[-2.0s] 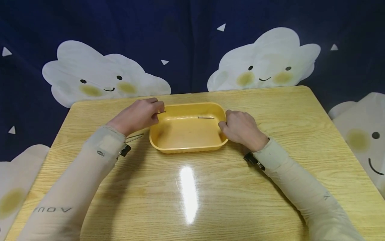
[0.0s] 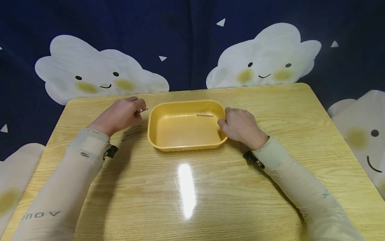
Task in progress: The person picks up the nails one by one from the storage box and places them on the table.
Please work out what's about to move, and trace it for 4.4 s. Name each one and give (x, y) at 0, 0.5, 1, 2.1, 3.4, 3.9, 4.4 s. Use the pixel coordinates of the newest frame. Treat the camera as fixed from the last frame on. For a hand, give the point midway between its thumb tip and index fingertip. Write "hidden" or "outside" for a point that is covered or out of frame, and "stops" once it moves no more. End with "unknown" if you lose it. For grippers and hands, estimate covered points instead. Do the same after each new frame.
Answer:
thin metal nail: (142, 111) (141, 114) (139, 117) (135, 122) stops
left hand: (144, 114) (143, 117) (141, 119) (137, 123) (136, 125) (137, 125) (134, 125)

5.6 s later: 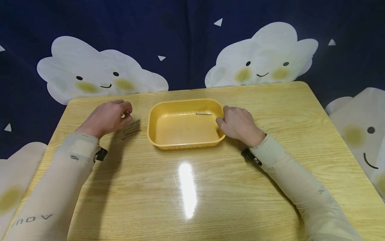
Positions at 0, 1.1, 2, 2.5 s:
left hand: (131, 115) (150, 112) (167, 111) (173, 110)

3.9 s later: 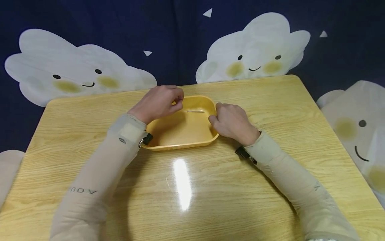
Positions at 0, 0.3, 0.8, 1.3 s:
left hand: (182, 103) (184, 105) (188, 108) (192, 111)

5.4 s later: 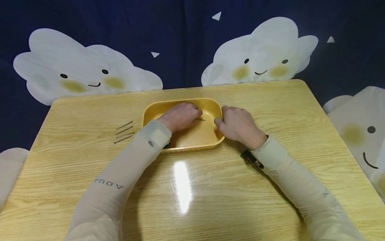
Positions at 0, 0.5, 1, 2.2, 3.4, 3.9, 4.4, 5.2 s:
thin metal nail: (199, 119) (199, 120) (200, 120) (200, 121) (196, 117) (192, 113) (188, 113) (179, 116)
left hand: (199, 120) (199, 120) (201, 121) (203, 121) (194, 118) (191, 114) (183, 113) (173, 116)

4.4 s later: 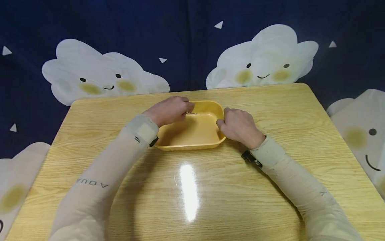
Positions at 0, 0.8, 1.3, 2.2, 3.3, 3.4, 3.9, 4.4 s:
thin metal nail: (191, 114) (183, 116) (174, 113) (163, 113) (145, 113) (144, 113) (138, 115) (134, 119)
left hand: (188, 114) (178, 116) (171, 114) (159, 114) (141, 116) (141, 116) (136, 118) (134, 121)

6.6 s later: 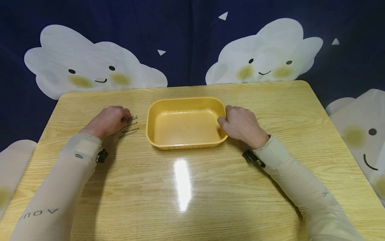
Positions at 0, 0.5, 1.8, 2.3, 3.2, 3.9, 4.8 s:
left hand: (129, 120) (128, 120) (134, 114) (146, 113) (164, 117) (175, 125) (192, 138)

